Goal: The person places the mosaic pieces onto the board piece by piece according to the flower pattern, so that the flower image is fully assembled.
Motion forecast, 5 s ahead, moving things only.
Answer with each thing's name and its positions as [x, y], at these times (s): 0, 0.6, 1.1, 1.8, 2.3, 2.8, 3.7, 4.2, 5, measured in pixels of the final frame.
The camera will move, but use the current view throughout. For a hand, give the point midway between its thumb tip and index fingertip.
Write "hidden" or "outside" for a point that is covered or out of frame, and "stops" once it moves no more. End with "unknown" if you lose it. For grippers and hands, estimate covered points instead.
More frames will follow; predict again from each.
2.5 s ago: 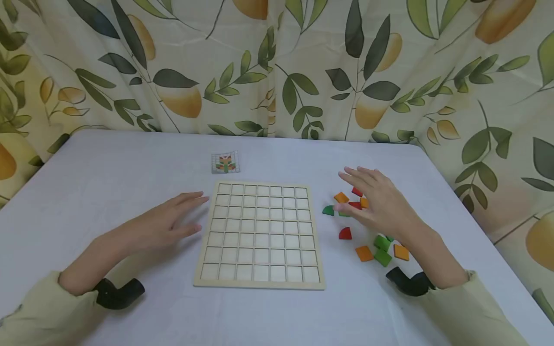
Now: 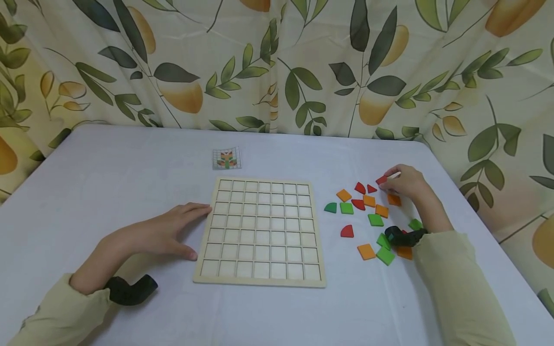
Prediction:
red quarter-circle piece: [382, 180] [375, 174] [348, 168] [294, 178] [279, 188] [277, 196] stops
right hand: [392, 181] [386, 173] [359, 167] [305, 175] [290, 186] [288, 192] [288, 198] [287, 200] [292, 195]

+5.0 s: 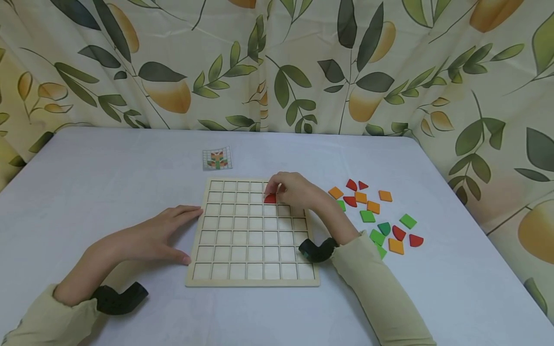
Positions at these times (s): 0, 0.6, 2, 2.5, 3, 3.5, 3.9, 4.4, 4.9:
red triangle piece: [363, 185] [363, 185] [363, 185] [363, 185] [363, 185] [363, 184] [363, 185] [357, 182] [337, 178]
right hand: [284, 194] [304, 175] [372, 179] [369, 184] [369, 185] [370, 185] [370, 185] [366, 181] [350, 176]

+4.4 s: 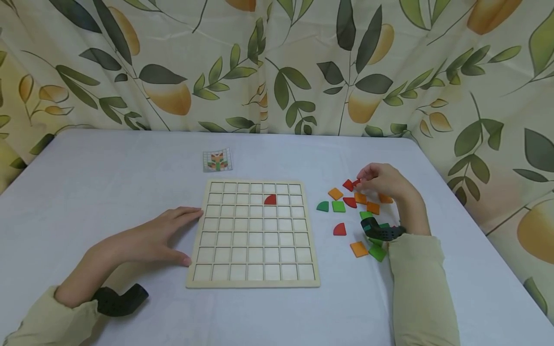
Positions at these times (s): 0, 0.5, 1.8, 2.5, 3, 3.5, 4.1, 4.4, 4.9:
red triangle piece: [357, 183] [337, 179] [271, 186] [255, 197] stops
right hand: [366, 182] [349, 177] [285, 184] [268, 194] stops

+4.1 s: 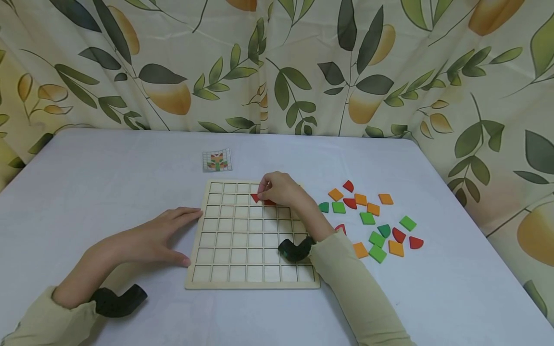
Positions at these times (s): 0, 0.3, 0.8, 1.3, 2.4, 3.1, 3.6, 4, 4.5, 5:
right hand: [269, 195] [269, 195] [269, 195] [277, 181] [340, 166] [357, 181] [358, 185] [357, 184] [356, 184] [353, 180]

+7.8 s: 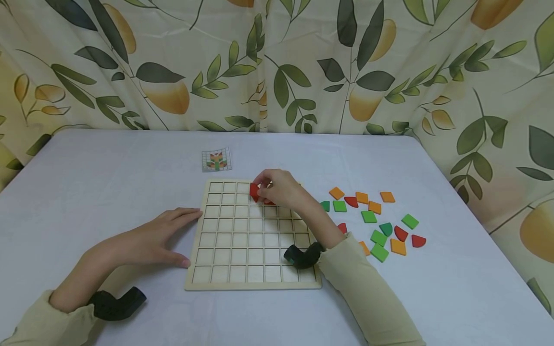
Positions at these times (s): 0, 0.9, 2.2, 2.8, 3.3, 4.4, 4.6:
red quarter-circle piece: [254, 189] [244, 198] stops
right hand: [265, 188] [255, 196] [255, 198] [256, 199] [253, 199] [293, 183] [303, 181]

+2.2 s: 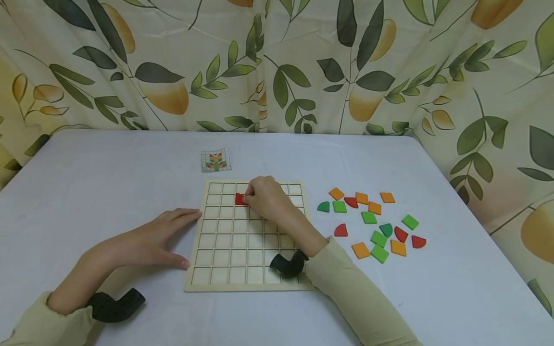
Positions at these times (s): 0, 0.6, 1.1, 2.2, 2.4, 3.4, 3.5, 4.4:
right hand: [255, 199] [255, 200] [252, 199] [292, 183] [303, 181] [345, 188] [345, 189] [344, 192]

